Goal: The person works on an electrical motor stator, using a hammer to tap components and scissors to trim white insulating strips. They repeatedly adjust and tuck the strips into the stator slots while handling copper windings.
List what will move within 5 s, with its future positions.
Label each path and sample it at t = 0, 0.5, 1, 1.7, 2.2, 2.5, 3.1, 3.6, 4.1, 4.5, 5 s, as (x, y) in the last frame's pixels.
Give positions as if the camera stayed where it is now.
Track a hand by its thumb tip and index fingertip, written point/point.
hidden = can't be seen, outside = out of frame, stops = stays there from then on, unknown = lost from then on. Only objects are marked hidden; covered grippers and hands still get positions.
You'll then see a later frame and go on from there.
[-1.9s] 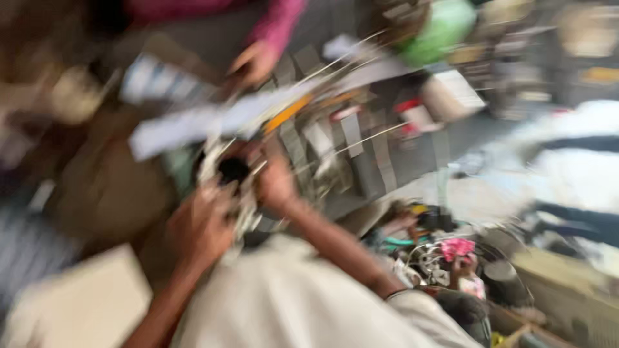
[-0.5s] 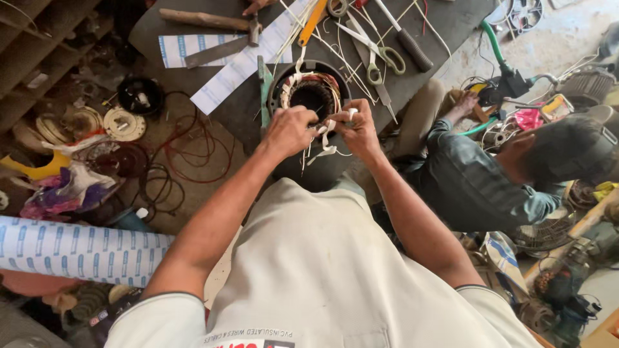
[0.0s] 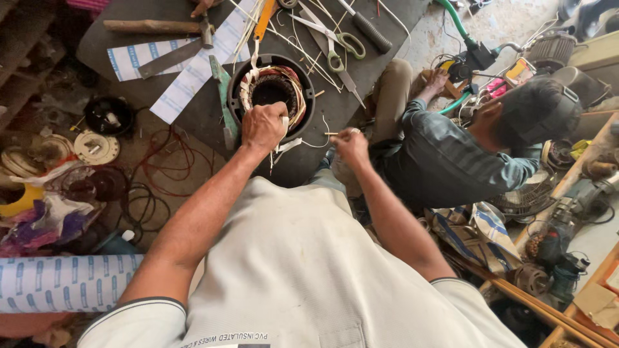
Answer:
white binding tape: (288, 143) (286, 141) (283, 153) (299, 158) (311, 138) (305, 129) (298, 131) (302, 132) (304, 135) (299, 137) (297, 132)
bent wire lacing needle: (317, 144) (317, 139) (311, 128) (306, 133) (283, 125) (292, 121) (283, 108) (291, 124) (295, 128) hidden hidden
left hand: (282, 113)/(284, 116) (281, 115)/(284, 117) (277, 119)/(279, 122) (279, 140)/(281, 131) (285, 133)/(283, 130) (286, 133)/(284, 130) (290, 140)/(291, 137) (297, 149)/(295, 143) (298, 150)/(297, 144) (297, 147)/(295, 144) (282, 145)/(285, 136)
right hand: (327, 131)/(336, 128) (323, 128)/(333, 126) (319, 129)/(320, 127) (314, 136)/(310, 133) (284, 119)/(282, 116) (302, 123)/(299, 119) (296, 96)/(292, 96) (300, 111)/(295, 109) (300, 116)/(296, 116) (295, 117)/(292, 123) (280, 125)/(283, 122)

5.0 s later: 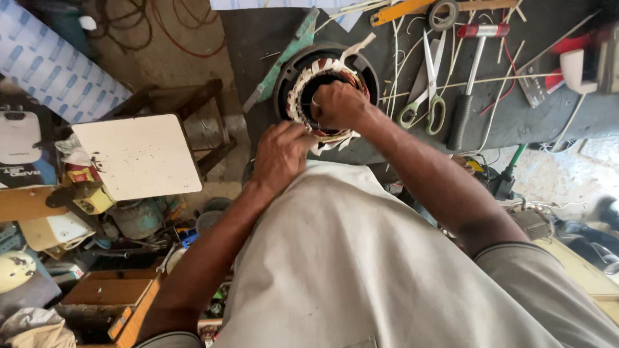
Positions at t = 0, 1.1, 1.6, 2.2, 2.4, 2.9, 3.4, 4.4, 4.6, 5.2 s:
white binding tape: (324, 147) (339, 126) (338, 118) (350, 118) (347, 117) (349, 110) (330, 102) (329, 108) (327, 111) (322, 108)
bent wire lacing needle: hidden hidden hidden (320, 190) (320, 189) (302, 183) stops
loose bunch of cream tape strips: hidden hidden hidden hidden hidden hidden hidden hidden outside (439, 77)
left hand: (302, 144)/(312, 140) (341, 119)/(343, 112) (346, 120)/(349, 108) (350, 121)/(346, 109) (352, 114)/(347, 107) (343, 111)/(341, 105) (319, 114)/(319, 115) (320, 132)/(320, 132) (319, 133)/(318, 136) (311, 131)/(313, 128)
right hand: (319, 110)/(324, 109) (323, 128)/(336, 131) (333, 128)/(338, 121) (339, 187)/(335, 188) (330, 190)/(333, 189) (335, 121)/(340, 99) (338, 103)/(336, 92) outside outside (434, 45)/(446, 41)

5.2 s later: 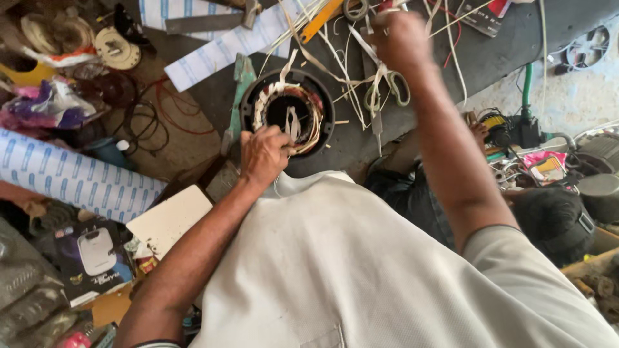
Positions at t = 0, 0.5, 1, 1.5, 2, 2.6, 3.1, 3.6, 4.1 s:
white binding tape: (291, 126) (290, 121) (289, 118) (300, 158) (300, 158) (307, 152) (312, 165) (304, 152) (295, 157)
bent wire lacing needle: (277, 186) (277, 186) (277, 186) (299, 190) (297, 192) (328, 156) (329, 183) (319, 152) hidden
loose bunch of cream tape strips: (372, 53) (376, 49) (389, 48) stops
left hand: (291, 148)/(290, 146) (293, 144)/(289, 143) (291, 139)/(289, 140) (298, 135)/(296, 136) (303, 138)/(300, 136) (305, 138)/(302, 137) (307, 135)/(304, 134) (300, 136)/(297, 137) (297, 148)/(290, 132)
right hand: (361, 32)/(370, 22) (308, 26)/(309, 28) (305, 156)/(306, 158) (306, 178)/(309, 176) (303, 165)/(299, 179) (308, 165)/(311, 164) (335, 199)/(336, 204) (315, 170)/(307, 161) (294, 174)/(297, 170)

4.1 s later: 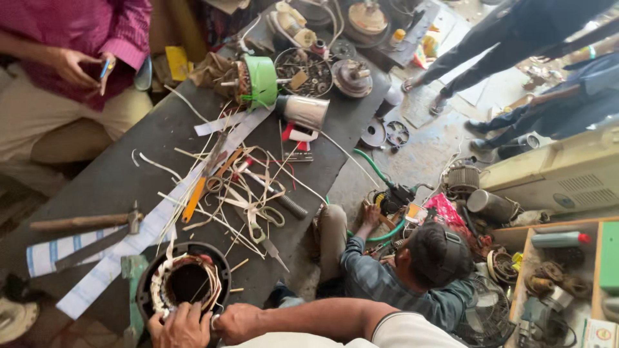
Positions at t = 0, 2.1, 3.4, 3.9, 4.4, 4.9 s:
red-headed mallet with black grip: (271, 191) (271, 191) (251, 183) (259, 176) (270, 199) (274, 233)
white binding tape: (213, 321) (220, 310) (208, 326) (230, 305) (235, 301) (237, 303)
left hand: (211, 312)/(199, 300) (199, 318)/(203, 315) (215, 319)/(215, 326) (218, 302)/(214, 320) (223, 299)/(218, 320) (224, 299)/(219, 314)
right hand: (216, 338)/(219, 332) (229, 309)/(224, 306) (234, 200)/(225, 190) (264, 176)/(252, 168) (263, 194)/(257, 190) (266, 227)/(257, 231)

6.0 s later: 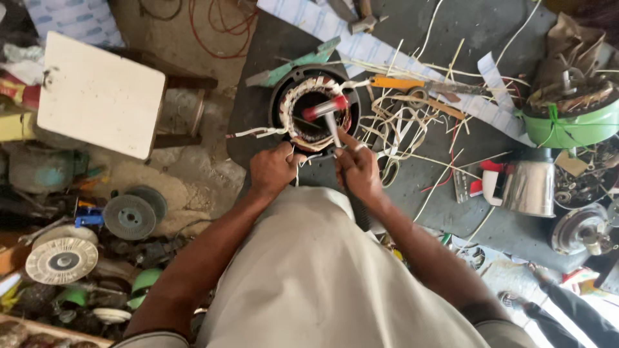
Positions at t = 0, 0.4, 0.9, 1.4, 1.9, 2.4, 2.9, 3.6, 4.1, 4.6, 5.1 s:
red-headed mallet with black grip: (339, 150) (327, 157) (340, 168) (351, 164) (340, 161) (332, 159) (334, 164) (344, 155) (427, 178) (402, 185) (402, 185)
white binding tape: (297, 172) (301, 165) (305, 165) (304, 167) (302, 167) (303, 165) (301, 162) (300, 155) (281, 176) (279, 175) (273, 184)
bent wire lacing needle: (288, 156) (288, 156) (288, 156) (288, 156) (288, 156) (288, 156) (288, 156) (288, 156) (288, 156) (273, 161) hidden
left hand: (304, 155)/(285, 160) (304, 161)/(286, 165) (307, 164)/(287, 168) (306, 166)/(287, 170) (304, 166)/(286, 169) (304, 165)/(285, 169) (303, 161)/(284, 163) (302, 151)/(284, 153) (283, 159)/(275, 163) (274, 184)/(277, 187) (258, 195)/(265, 200)
right hand: (332, 156)/(327, 136) (331, 156)/(332, 135) (345, 168)/(342, 142) (346, 167)/(343, 144) (335, 164)/(330, 144) (329, 164)/(327, 142) (329, 169)/(325, 143) (340, 158)/(334, 137) (405, 167)/(413, 152) (299, 169)/(293, 163) (276, 181)/(274, 180)

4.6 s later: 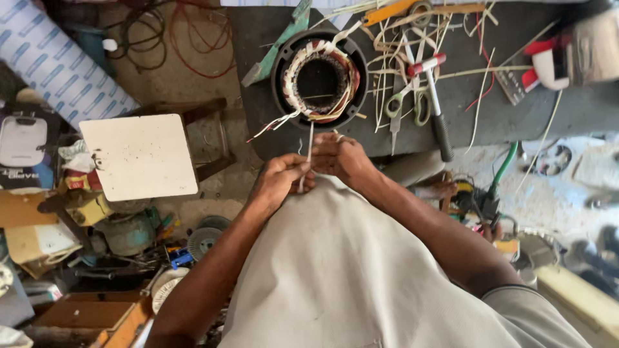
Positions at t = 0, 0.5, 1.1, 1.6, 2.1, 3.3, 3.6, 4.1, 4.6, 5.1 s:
white binding tape: (309, 155) (307, 166) (303, 160) (305, 165) (310, 145) (313, 154) (316, 136) (316, 126) (335, 130) (337, 133)
left hand: (308, 165)/(313, 167) (298, 182)/(307, 184) (302, 149)/(303, 154) (302, 154)/(296, 155) (308, 145)/(301, 136) (308, 140)/(314, 130) (311, 129)/(312, 119) (300, 125)/(309, 117) (321, 112)/(325, 112) (330, 111)/(328, 110)
right hand: (326, 141)/(317, 138) (309, 162)/(307, 161) (308, 167)/(301, 167) (315, 169)/(305, 172) (319, 158)/(318, 150) (318, 146)/(320, 142) (330, 126)/(328, 119) (329, 115)/(329, 109) (340, 126)/(343, 117) (348, 138)/(347, 133)

